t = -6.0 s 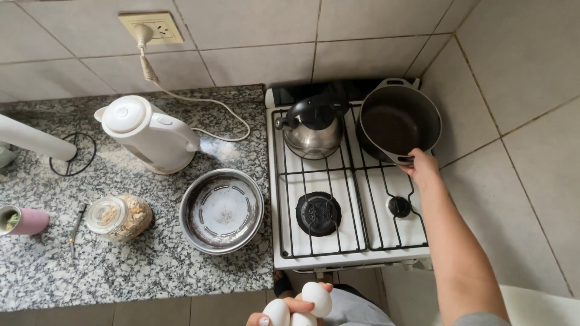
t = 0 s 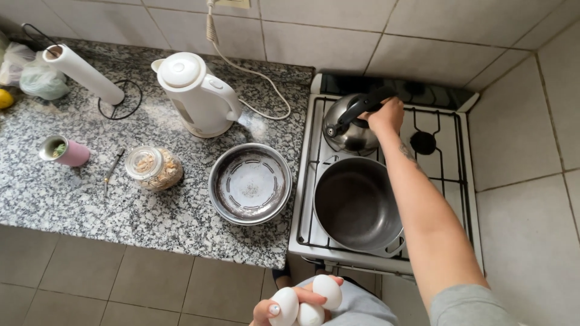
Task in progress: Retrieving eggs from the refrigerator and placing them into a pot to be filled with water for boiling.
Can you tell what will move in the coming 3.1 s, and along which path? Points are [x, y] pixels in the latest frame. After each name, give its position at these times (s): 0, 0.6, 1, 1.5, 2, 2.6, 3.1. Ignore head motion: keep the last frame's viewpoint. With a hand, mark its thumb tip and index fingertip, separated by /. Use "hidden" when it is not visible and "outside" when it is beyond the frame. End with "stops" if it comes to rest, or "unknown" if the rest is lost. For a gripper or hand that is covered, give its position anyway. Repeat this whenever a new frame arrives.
white egg: hidden [370, 268] [357, 192] [371, 182] stops
white egg: hidden [316, 274] [311, 276] [342, 194] [357, 197] [350, 207] [354, 203]
white egg: hidden [340, 288] [333, 290] [355, 199] hidden hidden hidden
white egg: hidden [318, 299] [311, 308] [349, 217] [369, 212] [374, 206] [374, 206]
right hand: [362, 115]/[384, 106] [366, 291]/[352, 257] [356, 204]/[353, 186] [358, 209]/[361, 198] [374, 218]/[373, 206] [396, 203]/[413, 180] [398, 220]/[399, 219]

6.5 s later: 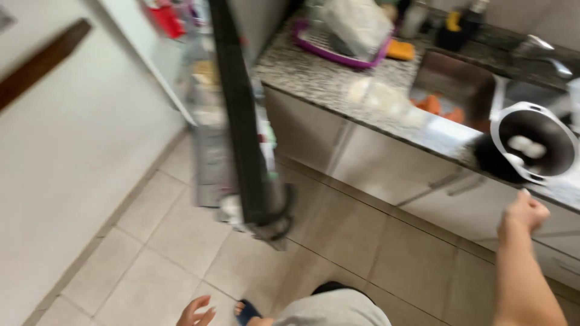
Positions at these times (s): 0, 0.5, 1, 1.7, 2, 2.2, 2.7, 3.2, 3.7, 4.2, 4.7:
white egg: hidden [185, 35] [196, 27] [147, 28] [144, 70] [142, 84] [107, 64] [72, 136] outside outside [541, 229]
white egg: hidden [223, 55] [223, 55] [223, 55] [219, 55] [224, 59] [139, 68] [135, 165] outside [344, 293] [526, 164]
refrigerator door with shelves: [237, 127] [237, 127] [237, 127] [237, 127] [237, 127] [237, 127] [237, 127] [246, 112] [223, 109] [249, 128] [249, 128]
left hand: [204, 304]/[198, 293] [150, 149]/[157, 143] [199, 46]/[208, 33] [156, 44]/[173, 32] [205, 56]/[217, 44] [216, 63]/[225, 47] [124, 58]/[136, 43] [191, 69]/[218, 64] [230, 111]/[244, 114] [347, 260]/[380, 257] [519, 182]/[539, 171]
right hand: [522, 188]/[527, 200] [403, 179]/[396, 178] [204, 156]/[211, 148] [178, 48]/[185, 50] [184, 82]/[173, 82] [184, 98]/[173, 101] [142, 78]/[159, 83] [119, 170]/[160, 167] outside [348, 301]/[342, 276] [544, 217]/[523, 217]

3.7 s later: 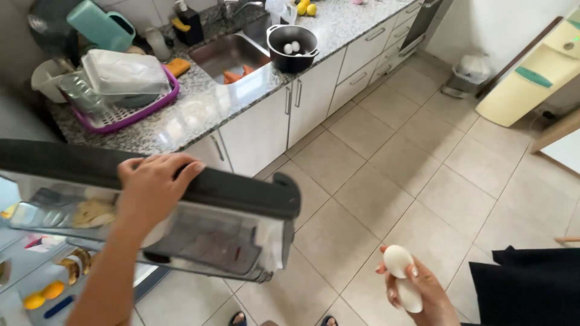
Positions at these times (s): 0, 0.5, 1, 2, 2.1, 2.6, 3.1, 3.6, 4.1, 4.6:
dark two-handled pot: [292, 48] [292, 48] [292, 48] [292, 48] [292, 48] [289, 36] [277, 30] [266, 17] [260, 19] [258, 25]
white egg: [409, 295] [393, 145] [351, 32] outside outside stops
white egg: [398, 261] [360, 153] [313, 39] [285, 49] [279, 41] outside stops
refrigerator door with shelves: [154, 204] [148, 235] [148, 235] [148, 235] [148, 235] hidden hidden hidden hidden hidden
left hand: [200, 157]/[200, 157] [342, 141]/[345, 125] [321, 48]/[319, 37] [282, 59]/[280, 54] [282, 50]/[281, 40] [264, 32]/[262, 28] outside outside [240, 5]/outside [241, 23]/[233, 22]
right hand: [409, 265]/[384, 248] [366, 153]/[347, 157] [341, 53]/[337, 62] [309, 52]/[301, 46] [308, 32]/[303, 26] [310, 25]/[304, 31] [296, 22]/[292, 25] [282, 11]/[279, 15] [277, 16]/[275, 20] [276, 24]/[277, 30]

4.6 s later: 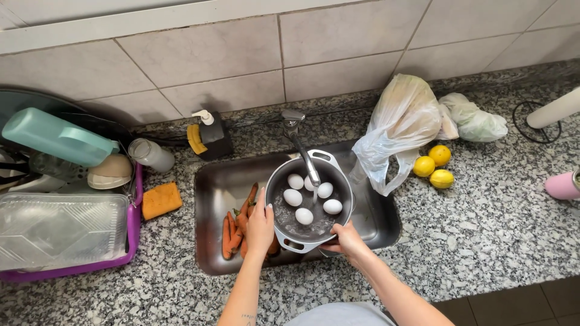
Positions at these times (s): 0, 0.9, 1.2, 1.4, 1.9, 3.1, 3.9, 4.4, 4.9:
right hand: [331, 230]/[337, 219] [331, 232]/[337, 223] [333, 234]/[333, 224] [332, 234]/[332, 223] [333, 234]/[334, 223] [335, 240]/[335, 229] stops

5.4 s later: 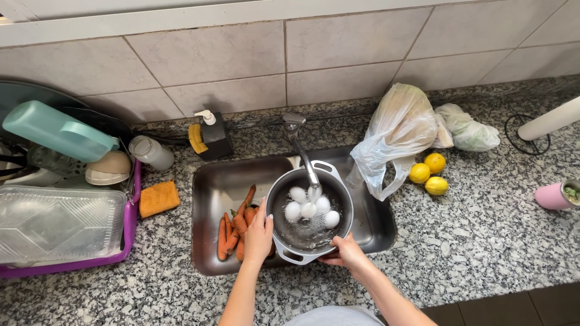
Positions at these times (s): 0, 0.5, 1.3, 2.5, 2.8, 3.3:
left hand: [270, 216]/[264, 197] [270, 216]/[264, 198] [271, 221]/[266, 202] [298, 206]/[308, 198] [290, 209]/[298, 211] [272, 168]/[283, 155]

